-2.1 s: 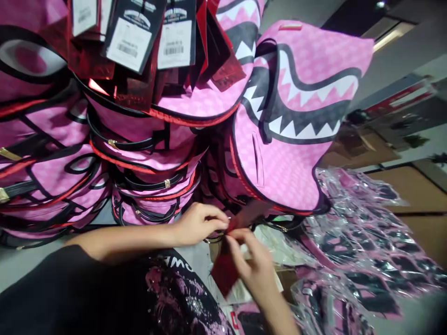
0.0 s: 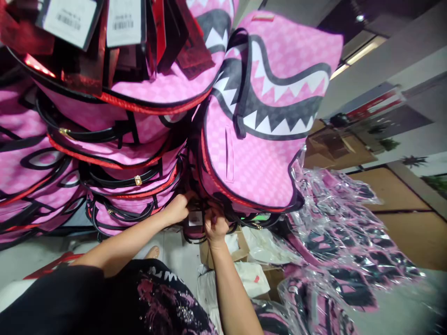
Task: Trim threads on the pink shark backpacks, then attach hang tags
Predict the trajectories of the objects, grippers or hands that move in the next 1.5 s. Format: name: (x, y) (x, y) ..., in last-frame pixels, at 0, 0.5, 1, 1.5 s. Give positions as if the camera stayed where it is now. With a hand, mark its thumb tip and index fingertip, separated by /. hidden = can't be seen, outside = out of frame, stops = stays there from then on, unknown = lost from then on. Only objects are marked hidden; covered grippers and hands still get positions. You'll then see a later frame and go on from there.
left hand: (190, 206)/(201, 199) (197, 203)/(202, 202) (201, 202)/(205, 207) (199, 205)/(204, 207)

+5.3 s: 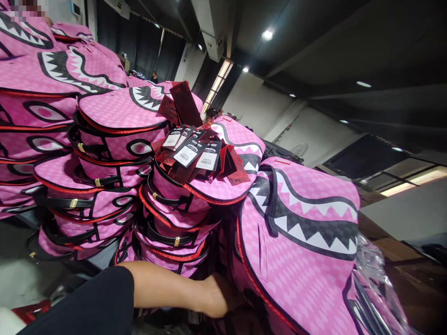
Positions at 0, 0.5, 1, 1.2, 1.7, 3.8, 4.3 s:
red and black hang tag: hidden hidden hidden hidden hidden outside (214, 327)
left hand: (231, 305)/(234, 305) (234, 312)/(242, 307) (217, 108)/(221, 105) (216, 114)/(221, 110) (221, 119)/(220, 115) (234, 286)/(233, 281) (222, 297)/(221, 300)

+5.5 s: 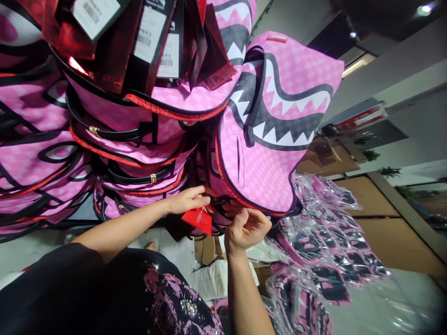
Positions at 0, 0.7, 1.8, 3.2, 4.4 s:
red and black hang tag: (198, 220) (206, 175) (229, 226) hidden hidden
left hand: (212, 203)/(215, 199) (216, 197)/(191, 167) (231, 209)/(226, 206) (217, 209)/(218, 207) (219, 204)/(220, 204)
right hand: (240, 209)/(247, 211) (246, 200)/(255, 199) (236, 208)/(232, 208) (232, 209)/(225, 207) (233, 205)/(228, 205)

